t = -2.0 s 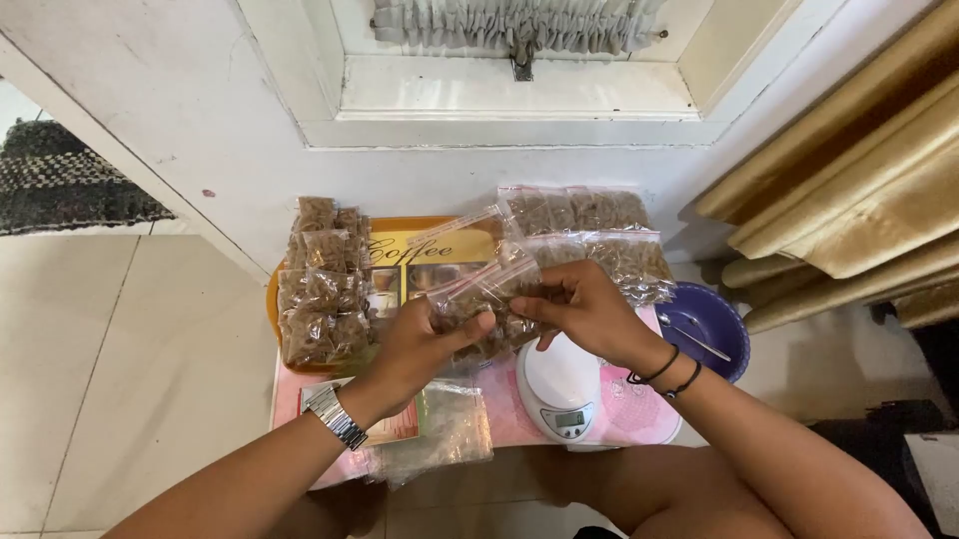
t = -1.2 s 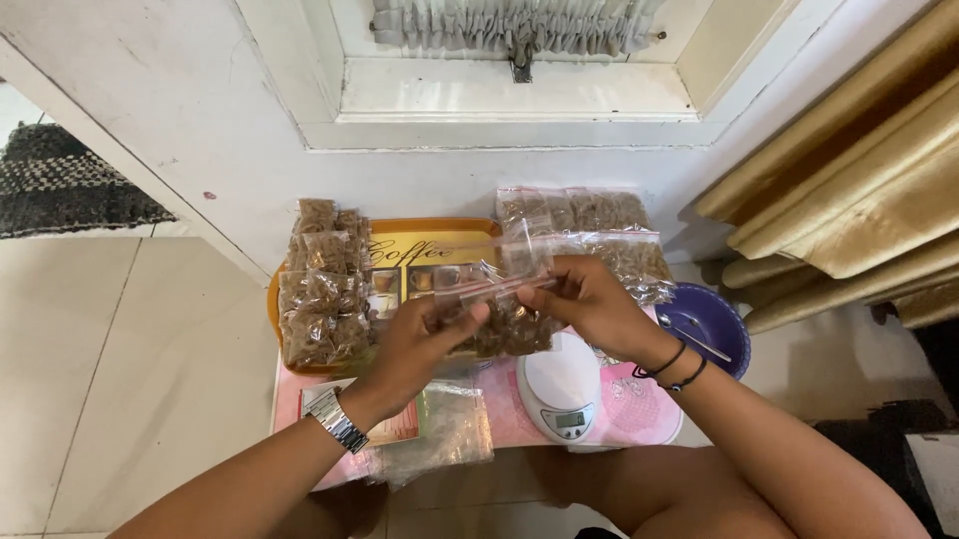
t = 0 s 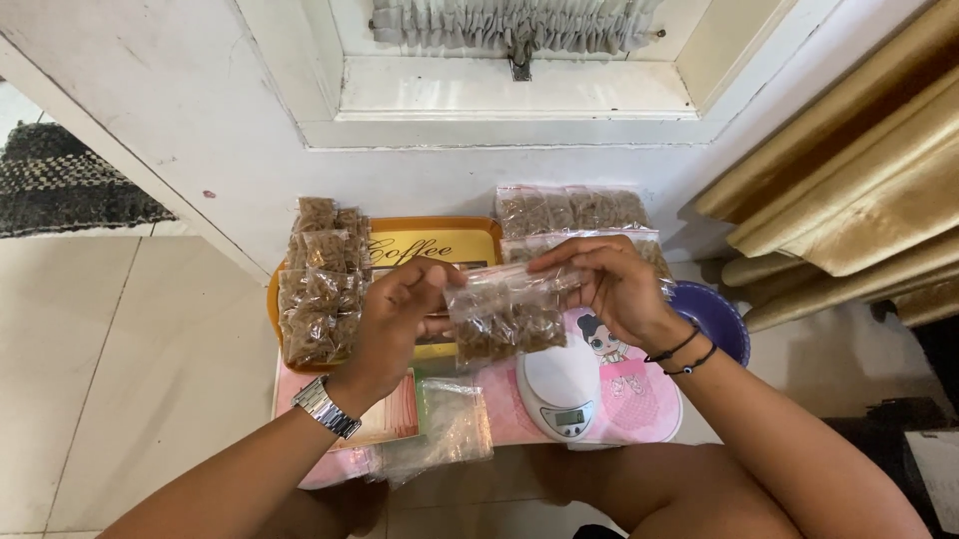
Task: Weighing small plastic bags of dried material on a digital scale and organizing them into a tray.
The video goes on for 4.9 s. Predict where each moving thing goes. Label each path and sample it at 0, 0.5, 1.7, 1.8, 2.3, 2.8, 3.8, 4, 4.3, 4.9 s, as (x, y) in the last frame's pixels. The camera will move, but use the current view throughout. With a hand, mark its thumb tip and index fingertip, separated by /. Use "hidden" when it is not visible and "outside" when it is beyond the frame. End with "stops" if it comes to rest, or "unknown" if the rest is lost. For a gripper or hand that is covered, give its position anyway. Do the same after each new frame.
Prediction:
large filled zip bag of brown packets: (505, 314) (510, 296) (569, 213) (567, 218) (560, 240) (537, 204) stops
left hand: (439, 264)/(462, 273) (449, 292)/(444, 247) (593, 175)/(584, 189) (570, 190)/(568, 195) (538, 235)/(516, 222) (515, 196)/(503, 187) (529, 225)/(534, 199) (525, 238)/(531, 212) (522, 254)/(529, 219) (514, 281)/(521, 261)
right hand: (577, 252)/(537, 256) (555, 279)/(542, 235) (607, 216)/(630, 156) (608, 216)/(627, 163) (591, 233)/(595, 226) (567, 213)/(557, 192) (567, 236)/(548, 195) (567, 249)/(542, 200) (559, 263)/(543, 215) (569, 302)/(561, 280)

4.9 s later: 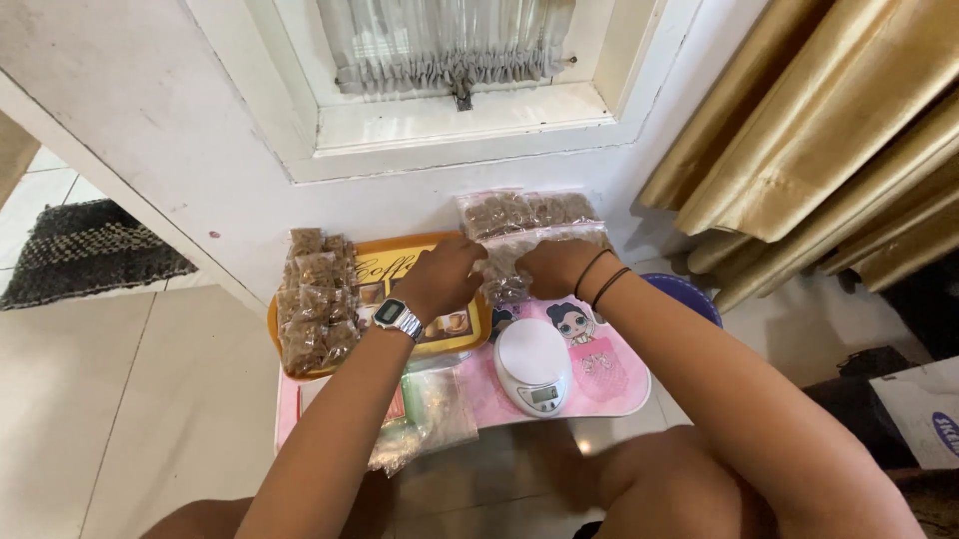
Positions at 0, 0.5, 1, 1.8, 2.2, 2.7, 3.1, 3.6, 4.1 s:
large clear plastic bag: hidden hidden hidden hidden (426, 415) (423, 415) (421, 388) (444, 272) (448, 260)
left hand: (479, 276)/(485, 260) (486, 290)/(489, 278) (475, 283)/(477, 276) (432, 346)/(437, 338) (399, 431)/(421, 357) (391, 429)/(422, 349) (397, 426)/(425, 331) (421, 294)/(430, 261) (416, 278)/(433, 264)
right hand: (531, 290)/(525, 275) (523, 296)/(512, 282) (492, 302)/(483, 288) (448, 408)/(449, 393) (455, 402)/(457, 396) (445, 401)/(435, 401) (442, 355)/(448, 362) (470, 257)/(464, 266) (497, 224)/(479, 245)

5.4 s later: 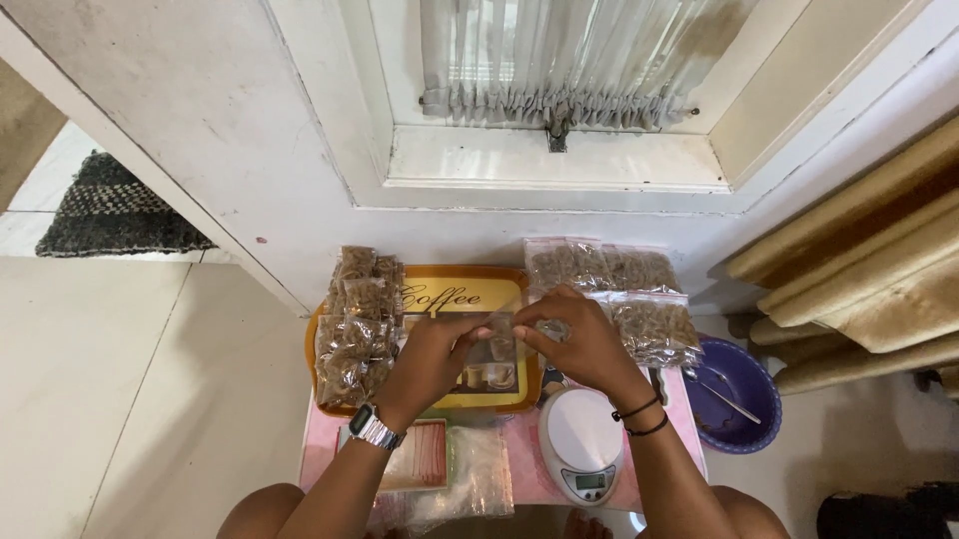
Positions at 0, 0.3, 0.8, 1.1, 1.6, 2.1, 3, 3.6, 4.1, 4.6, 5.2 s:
large clear plastic bag: (503, 332) (513, 333) (486, 336) (444, 302) (400, 293) (411, 309) (495, 344) (504, 358) (507, 374) (508, 363) (505, 376)
small packet of brown dried material: hidden hidden hidden hidden hidden (433, 322) (531, 321) (545, 340) (523, 359) (504, 346) (505, 345)
left hand: (481, 329)/(505, 312) (508, 346)/(519, 321) (482, 351)/(488, 325) (409, 316)/(408, 292) (386, 309)/(390, 284) (404, 312)/(404, 290) (476, 369)/(475, 353) (495, 380)/(493, 364) (522, 396)/(514, 384) (516, 373)/(498, 380) (523, 382)/(493, 399)
right hand: (526, 334)/(515, 326) (525, 342)/(512, 345) (530, 315)/(518, 312) (529, 281)/(525, 278) (408, 341)/(412, 316) (403, 338)/(412, 290) (538, 331)/(532, 299) (534, 357)/(533, 331) (520, 377)/(515, 330) (514, 363)/(518, 303) (512, 372)/(513, 308)

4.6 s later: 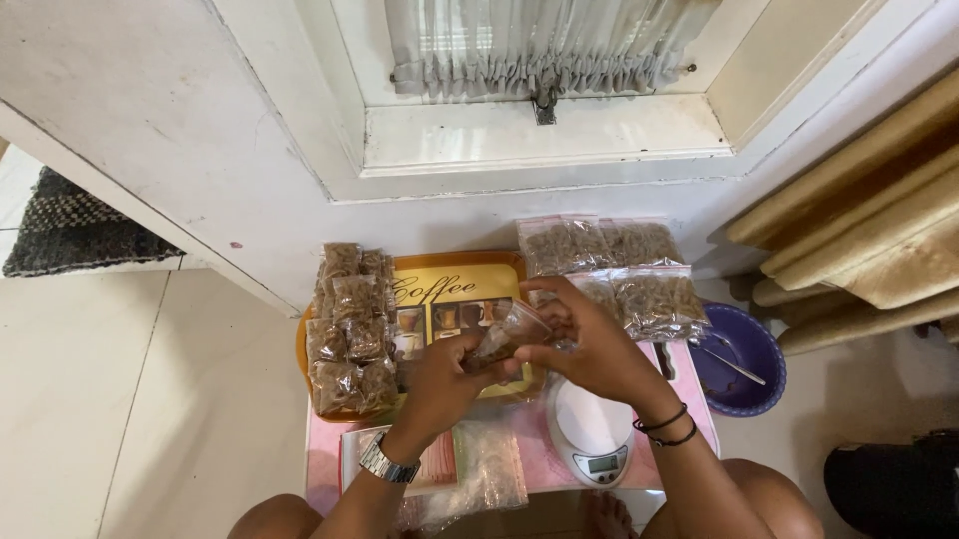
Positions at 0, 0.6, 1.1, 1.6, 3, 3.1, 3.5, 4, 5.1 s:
large clear plastic bag: (512, 356) (510, 370) (509, 378) (516, 373) (515, 417) (515, 417) (516, 361) (516, 343) (514, 346)
small packet of brown dried material: (506, 337) (507, 336) (504, 332) (510, 334) (505, 372) (502, 372) (505, 346) (496, 328) (497, 334)
left hand: (520, 365)/(502, 372) (529, 373)/(499, 392) (513, 358)/(512, 368) (526, 362)/(523, 368) (535, 398)/(527, 388) (541, 397)/(535, 380) (482, 334)/(503, 320) (518, 332)/(507, 355) (506, 344)/(506, 351)
right hand: (518, 355)/(518, 291) (516, 363)/(512, 296) (525, 349)/(521, 287) (527, 352)/(520, 294) (495, 381)/(476, 345) (496, 370)/(477, 342) (538, 334)/(535, 283) (535, 320)/(545, 276) (519, 341)/(528, 289)

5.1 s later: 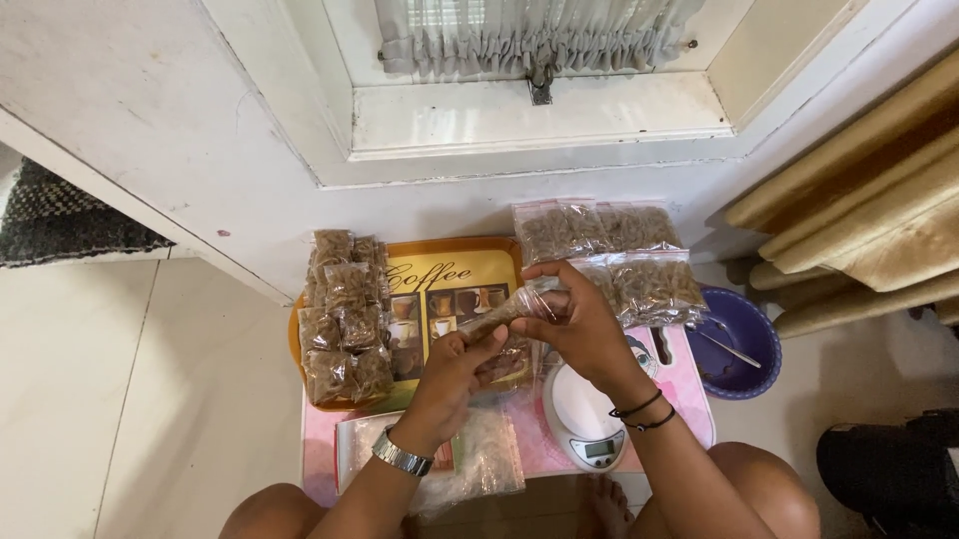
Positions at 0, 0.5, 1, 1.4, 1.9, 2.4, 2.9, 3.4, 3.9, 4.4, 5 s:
large clear plastic bag: (509, 332) (512, 321) (499, 307) (433, 269) (424, 253) (433, 259) (471, 271) (491, 294) (501, 304) stops
small packet of brown dried material: (491, 320) (497, 318) (483, 307) (399, 257) (386, 244) (399, 251) (437, 264) (459, 274) (479, 291) stops
small packet of brown dried material: (369, 370) (369, 370) (369, 370) hidden hidden hidden (531, 306) (582, 282) (599, 284) (593, 297) (591, 298)
left hand: (501, 331)/(502, 337) (510, 331)/(512, 337) (500, 315)/(506, 323) (401, 277)/(415, 283) (379, 263)/(371, 295) (402, 260)/(391, 297) (434, 281)/(426, 308) (450, 305)/(433, 342) (482, 306)/(474, 334) (485, 304)/(486, 318) (485, 308)/(481, 328)
right hand: (514, 328)/(523, 275) (524, 325)/(535, 255) (526, 299)/(547, 246) (518, 299)/(523, 271) (398, 358)/(401, 355) (390, 363)/(397, 360) (517, 303)/(510, 286) (568, 304)/(568, 279) (572, 300)/(579, 272) (576, 279)/(571, 284) (571, 299)/(575, 300)

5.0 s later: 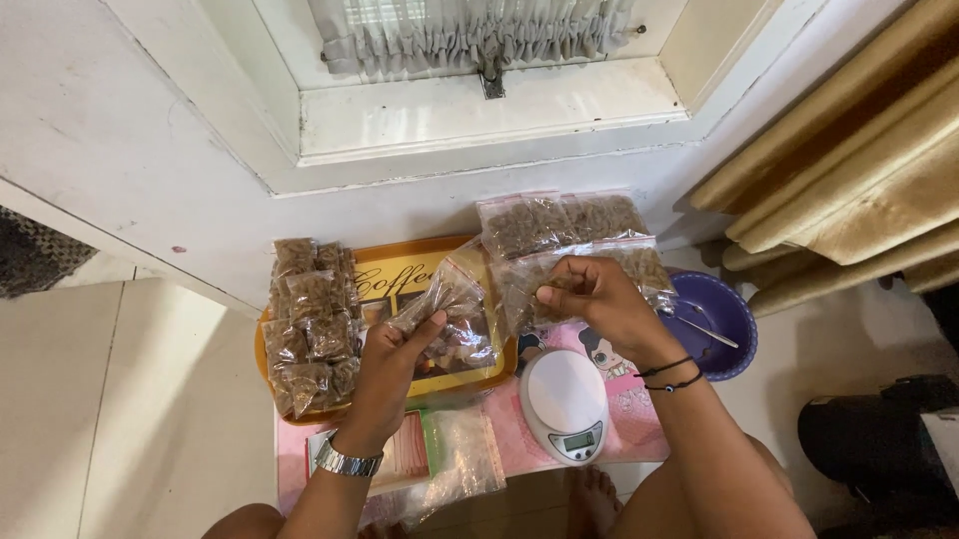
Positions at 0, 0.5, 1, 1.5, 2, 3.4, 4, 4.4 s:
large clear plastic bag: (465, 304) (467, 306) (471, 309) (484, 317) (488, 318) (483, 314) (499, 316) (510, 322)
small packet of brown dried material: (444, 292) (449, 293) (450, 299) (462, 303) (466, 305) (462, 299) (473, 310) (480, 319)
small packet of brown dried material: (551, 292) (545, 302) (569, 337) (572, 385) (572, 385) (553, 369) (561, 294) (544, 330)
left hand: (447, 309)/(445, 329) (447, 319)/(447, 336) (452, 320)/(435, 357) (450, 335)/(448, 350) (460, 331)/(466, 336) (451, 333)/(456, 336) (472, 334)/(465, 360) (484, 341)/(447, 376)
right hand: (534, 294)/(539, 295) (540, 331)/(530, 293) (566, 345)/(559, 325) (587, 375)/(559, 354) (580, 362)/(561, 342) (569, 378)/(561, 365) (583, 302)/(572, 279) (574, 317)/(557, 278)

